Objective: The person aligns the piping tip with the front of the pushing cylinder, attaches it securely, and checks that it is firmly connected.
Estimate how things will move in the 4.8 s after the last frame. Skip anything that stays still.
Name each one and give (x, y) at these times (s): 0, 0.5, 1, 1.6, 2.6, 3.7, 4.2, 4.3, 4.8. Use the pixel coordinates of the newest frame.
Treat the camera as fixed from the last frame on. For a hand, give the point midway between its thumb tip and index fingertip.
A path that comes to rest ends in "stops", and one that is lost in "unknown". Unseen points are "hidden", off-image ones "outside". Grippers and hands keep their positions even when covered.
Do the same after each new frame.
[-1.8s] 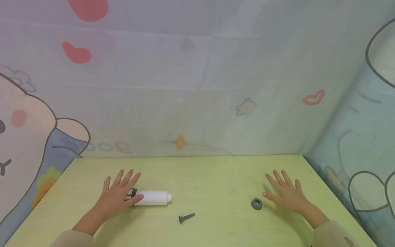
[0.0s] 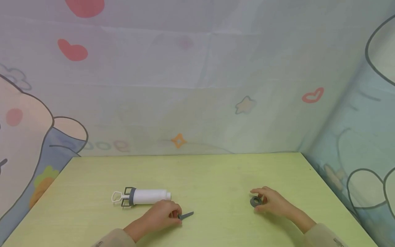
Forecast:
long gray piping tip: (185, 216) (186, 217) (186, 217) (194, 211) (204, 208) (209, 208) (210, 208) (210, 209) (212, 211)
gray coupler ring: (256, 202) (256, 202) (255, 201) (242, 199) (218, 203) (207, 209) (205, 210) stops
left hand: (181, 214) (181, 214) (181, 214) (189, 209) (197, 206) (201, 207) (200, 207) stops
right hand: (247, 195) (248, 196) (249, 197) (237, 194) (215, 198) (204, 204) (203, 205) stops

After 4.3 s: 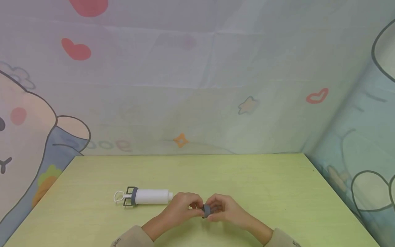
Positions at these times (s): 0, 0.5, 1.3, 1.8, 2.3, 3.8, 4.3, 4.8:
white icing syringe cylinder: (146, 196) (146, 196) (146, 196) (146, 196) (148, 197) (170, 208) (176, 212) (182, 213)
long gray piping tip: (212, 209) (214, 211) (225, 207) (228, 206) (229, 206) (227, 207) (225, 207) (222, 209)
gray coupler ring: (207, 211) (206, 211) (217, 208) (220, 207) (222, 207) (220, 207) (217, 208) (214, 209)
left hand: (202, 207) (200, 208) (179, 195) (164, 191) (160, 193) (181, 203) (188, 206) (194, 207)
right hand: (204, 206) (203, 208) (214, 204) (217, 203) (218, 203) (217, 203) (214, 204) (211, 206)

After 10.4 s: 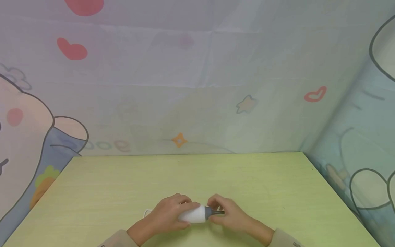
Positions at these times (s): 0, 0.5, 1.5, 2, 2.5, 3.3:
white icing syringe cylinder: (181, 214) (181, 214) (185, 213) (192, 193) (198, 190) (198, 190)
long gray piping tip: (217, 213) (216, 211) (219, 212) (224, 191) stops
gray coupler ring: (209, 213) (208, 212) (211, 212) (217, 192) (221, 190) (221, 189)
left hand: (194, 209) (193, 209) (196, 209) (202, 190) (206, 187) (205, 186)
right hand: (205, 207) (205, 208) (209, 208) (214, 189) (217, 187) (216, 187)

